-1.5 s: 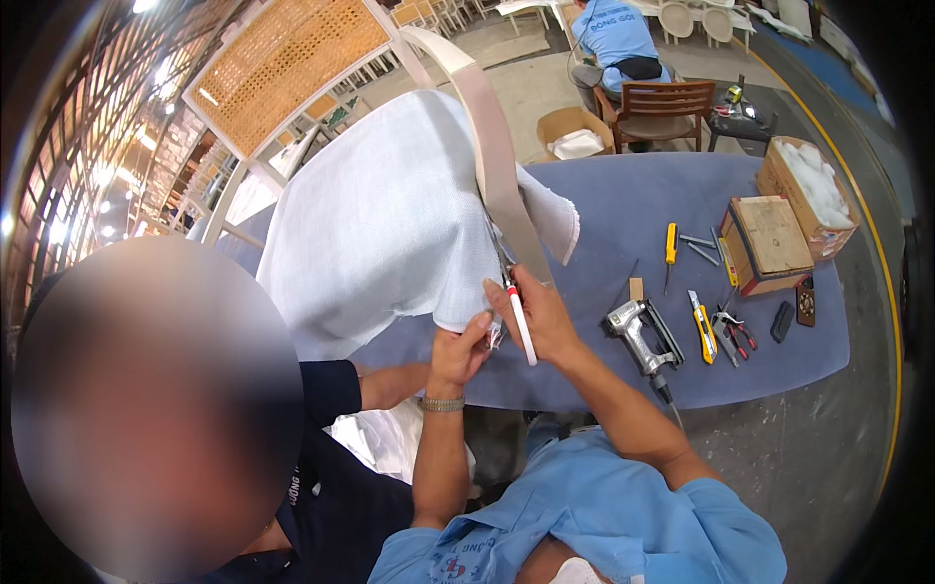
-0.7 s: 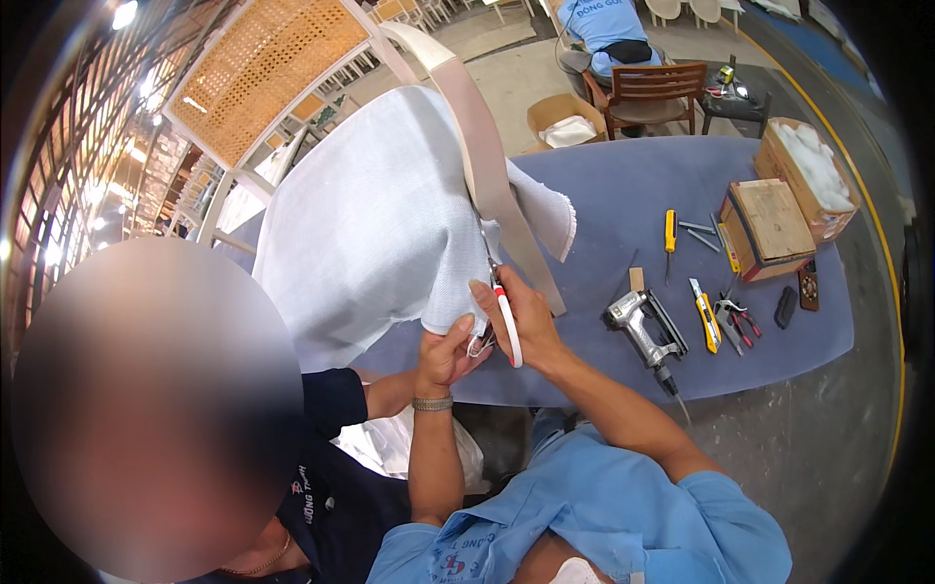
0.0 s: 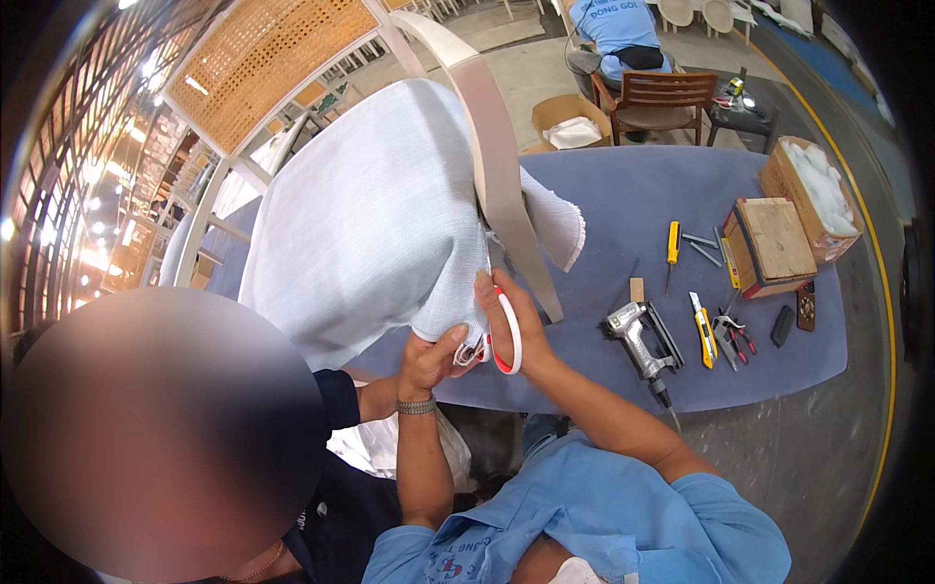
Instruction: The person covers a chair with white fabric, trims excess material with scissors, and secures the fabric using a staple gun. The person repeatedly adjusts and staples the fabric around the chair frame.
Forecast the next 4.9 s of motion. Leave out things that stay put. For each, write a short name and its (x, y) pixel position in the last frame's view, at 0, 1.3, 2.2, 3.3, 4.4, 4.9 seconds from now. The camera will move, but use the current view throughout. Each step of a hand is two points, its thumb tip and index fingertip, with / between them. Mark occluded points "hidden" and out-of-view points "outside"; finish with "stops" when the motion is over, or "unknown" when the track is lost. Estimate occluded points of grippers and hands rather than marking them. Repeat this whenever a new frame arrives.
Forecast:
wooden armchair with cane back: (365, 168) (365, 168) (352, 223) (400, 211) stops
white fabric seat cover: (377, 216) (377, 216) (376, 247) (390, 227) stops
red and white scissors: (494, 304) hidden (618, 363) hidden (681, 348) (676, 338)
white fabric scrap: hidden (569, 309) (362, 319) (409, 409) (541, 396) (529, 414)
left hand: (460, 329)/(460, 295) (561, 320)/(562, 320) (319, 312)/(322, 297) (360, 414)/(378, 397) (537, 348)/(532, 337) (527, 371)/(503, 349)
right hand: (479, 277)/(480, 303) (580, 294)/(571, 278) (540, 47)/(457, 111) (601, 275)/(581, 271) (683, 377)/(691, 355) (663, 350)/(667, 320)

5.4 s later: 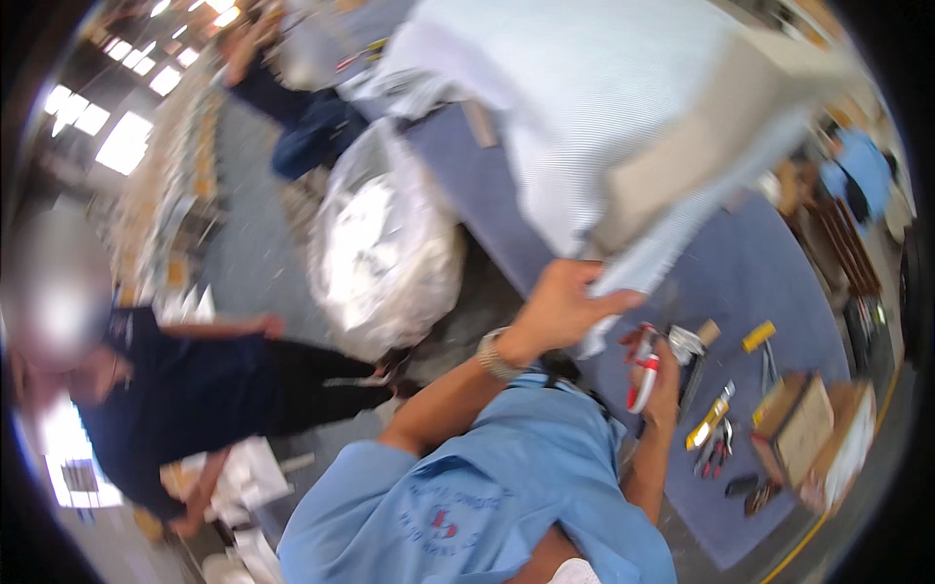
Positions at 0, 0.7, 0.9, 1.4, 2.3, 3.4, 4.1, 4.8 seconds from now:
red and white scissors: (644, 365) (624, 352) (620, 348) (616, 347) (633, 330) (672, 345) (666, 336) (698, 393)
white fabric scrap: (590, 342) (581, 330) (581, 329) (579, 337) (578, 347) (634, 339) (631, 347) (544, 354)
left hand: (631, 302)/(623, 294) (610, 296)/(614, 291) (604, 287)/(610, 278) (609, 302)/(613, 293) (614, 316)/(624, 307) (658, 294)/(664, 280) (660, 301)/(668, 297) (547, 341)/(541, 344)
right hand: (625, 363)/(632, 337) (597, 372)/(614, 346) (594, 367)/(607, 337) (588, 370)/(605, 335) (597, 346)/(632, 332) (652, 346)/(687, 343) (637, 323)/(675, 332) (694, 395)/(701, 392)

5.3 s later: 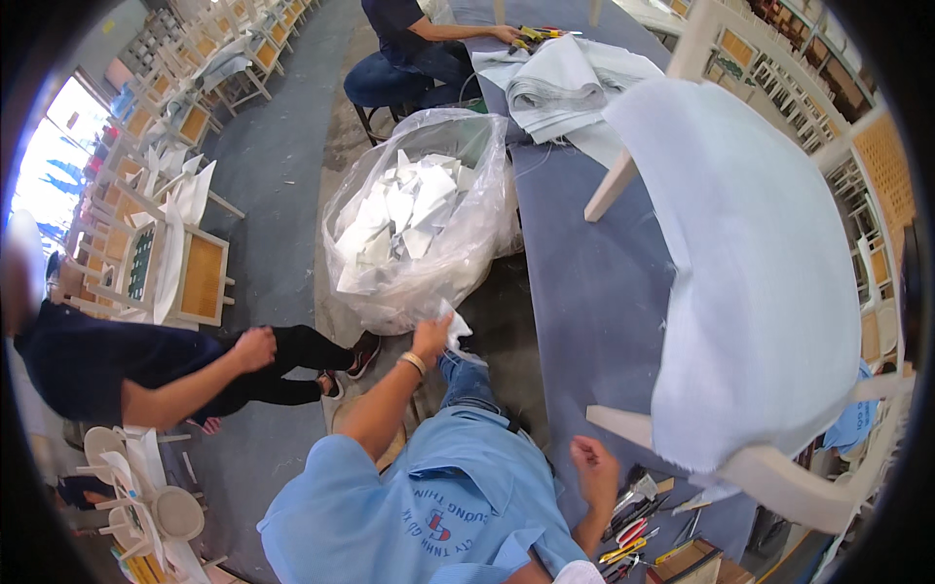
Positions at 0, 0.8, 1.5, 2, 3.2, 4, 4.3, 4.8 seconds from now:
wooden armchair with cane back: (767, 263) (767, 263) (767, 263) (767, 263) (783, 246) (757, 216) (768, 214) (780, 226)
white fabric seat cover: (752, 270) (752, 270) (752, 270) (752, 270) (745, 270) (727, 243) (738, 238) (762, 252)
left hand: (448, 314)/(452, 328) (418, 314)/(416, 308) (498, 314)/(495, 311) (484, 297)/(485, 302) (696, 73)/(683, 82) (622, 62)/(608, 76) (662, 79)/(641, 91) (708, 179)/(672, 134)
right hand: (576, 450)/(578, 440) (545, 429)/(543, 429) (720, 510)/(726, 507) (709, 557)/(719, 556) (830, 512)/(829, 528) (867, 436)/(870, 439) (879, 404)/(879, 408) (887, 399)/(889, 408)

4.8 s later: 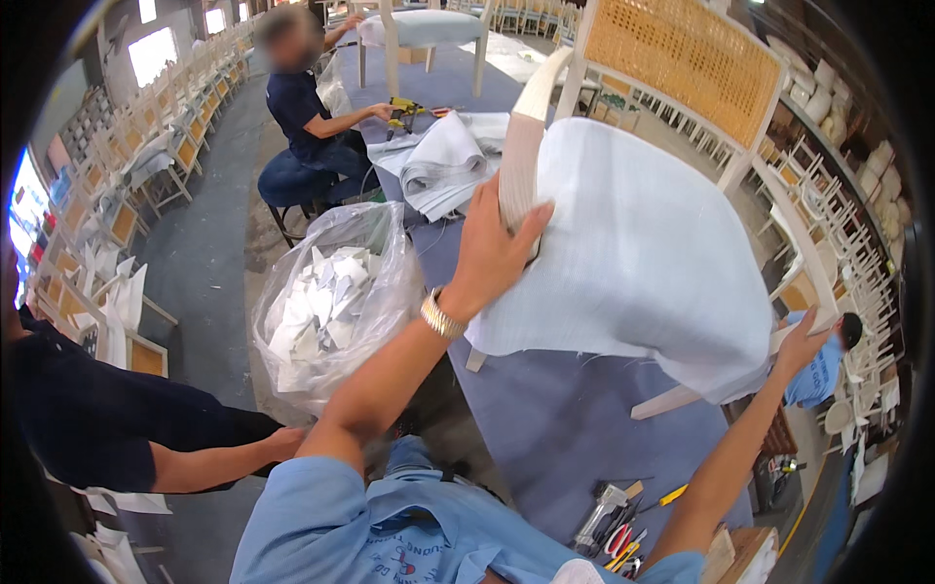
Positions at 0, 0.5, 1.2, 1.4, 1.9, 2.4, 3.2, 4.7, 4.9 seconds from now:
wooden armchair with cane back: (650, 226) (629, 241) stops
white fabric seat cover: (643, 255) (654, 248) (640, 268) (644, 281) (635, 268) (619, 269) (613, 266) (540, 200) (540, 200)
red and white scissors: (621, 537) (621, 537) (621, 537) (621, 537) (617, 532) (511, 442) (459, 376) (495, 362) (505, 377)
white fabric scrap: hidden hidden hidden hidden hidden hidden hidden (500, 350) (498, 369)
left hand: (545, 212)/(512, 187) (550, 306)/(536, 277) (484, 293)/(482, 279) (492, 288)/(484, 277) (477, 329)/(475, 316) (460, 332)/(457, 329) (464, 341)/(467, 342) (485, 373)/(478, 378) (479, 377)/(473, 382)
right hand: (819, 315)/(827, 321) (558, 258)/(555, 234) (525, 317)/(536, 295) (578, 458)/(588, 450) (611, 543)/(617, 539) (495, 435)/(517, 430) (429, 371)/(466, 371) (477, 361)/(495, 398) (488, 378)/(500, 400)

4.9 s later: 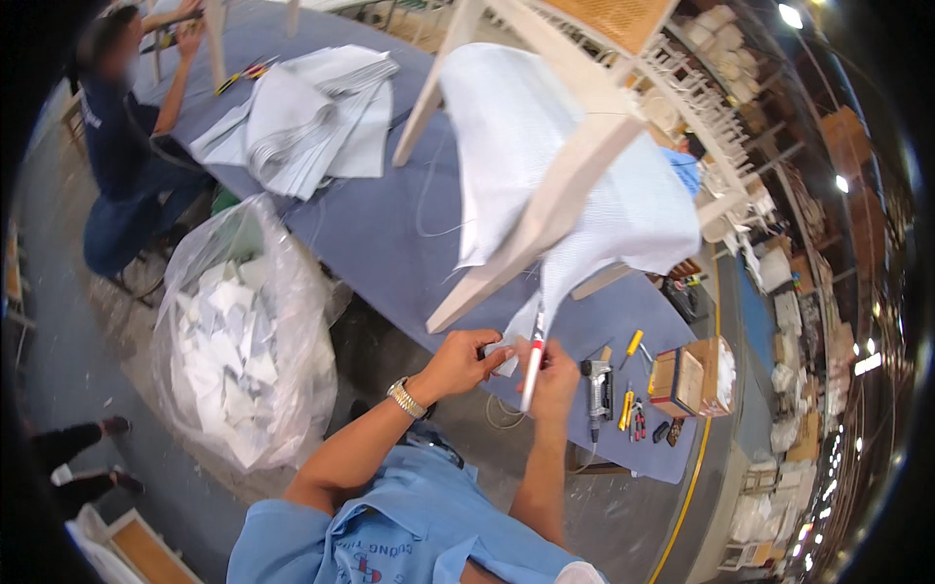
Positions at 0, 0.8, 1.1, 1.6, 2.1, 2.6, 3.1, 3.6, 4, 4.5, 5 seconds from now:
wooden armchair with cane back: (570, 153) (570, 153) (569, 121) (558, 106) (579, 129) (555, 136) (560, 150) stops
white fabric seat cover: (570, 182) (570, 182) (572, 150) (573, 140) (594, 176) (593, 182) (599, 196) (585, 200) (582, 203) (576, 194) (565, 188)
red and white scissors: (536, 343) (636, 307) (615, 190) (576, 196) (688, 261) (709, 289) (669, 370) (635, 388) (643, 393) (646, 386) (632, 375)
white fabric scrap: (514, 336) (323, 349) hidden hidden hidden hidden hidden hidden hidden hidden hidden
left hand: (504, 352)/(495, 359) (335, 348)/(317, 336) (376, 217)/(367, 204) outside/(503, 12) (620, 59)/(590, 69) (681, 134)/(642, 136) (563, 295)/(554, 279) (602, 300)/(595, 288) (627, 301)/(623, 294) (639, 305)/(627, 291) (629, 311)/(615, 287)
right hand: (515, 349)/(530, 361) (653, 312)/(638, 246) (630, 187)/(639, 135) (563, 191)/(615, 154) (692, 255)/(709, 233) (716, 286)/(713, 248) (646, 369)/(650, 341) (607, 391)/(607, 369) (619, 399)/(608, 371) (626, 389)/(606, 362) (603, 376)/(591, 353)

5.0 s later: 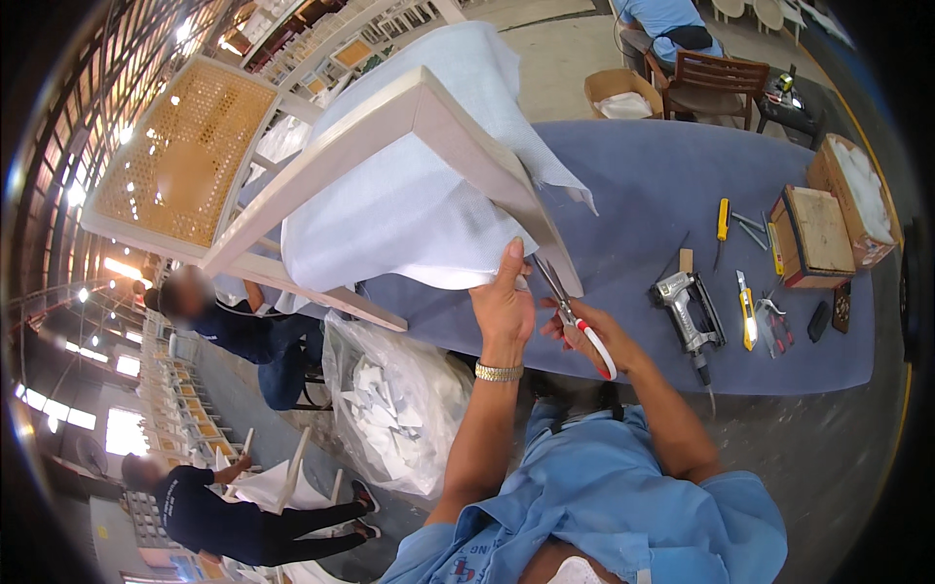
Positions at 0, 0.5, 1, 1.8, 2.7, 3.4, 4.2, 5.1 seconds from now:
wooden armchair with cane back: (358, 175) (358, 175) (358, 175) (358, 175) (358, 175) (358, 175) (387, 178) (327, 194)
white fabric seat cover: (409, 190) (409, 190) (409, 190) (409, 190) (409, 190) (409, 190) (428, 173) (366, 197)
red and white scissors: (573, 321) (561, 305) (538, 303) (505, 290) (512, 275) (719, 304) stops
left hand: (517, 247)/(494, 230) (509, 257)/(486, 239) (503, 262)/(484, 246) (491, 261)/(476, 240) (497, 263)/(487, 247) (510, 236)/(494, 227) (474, 398)/(474, 397) (276, 254)/(249, 265)
right hand: (560, 331)/(547, 305) (536, 313)/(527, 282) (519, 316)/(523, 295) (491, 278)/(507, 291) (514, 261)/(511, 275) (710, 263)/(714, 245) (626, 171)/(624, 156) (623, 285)/(619, 259)

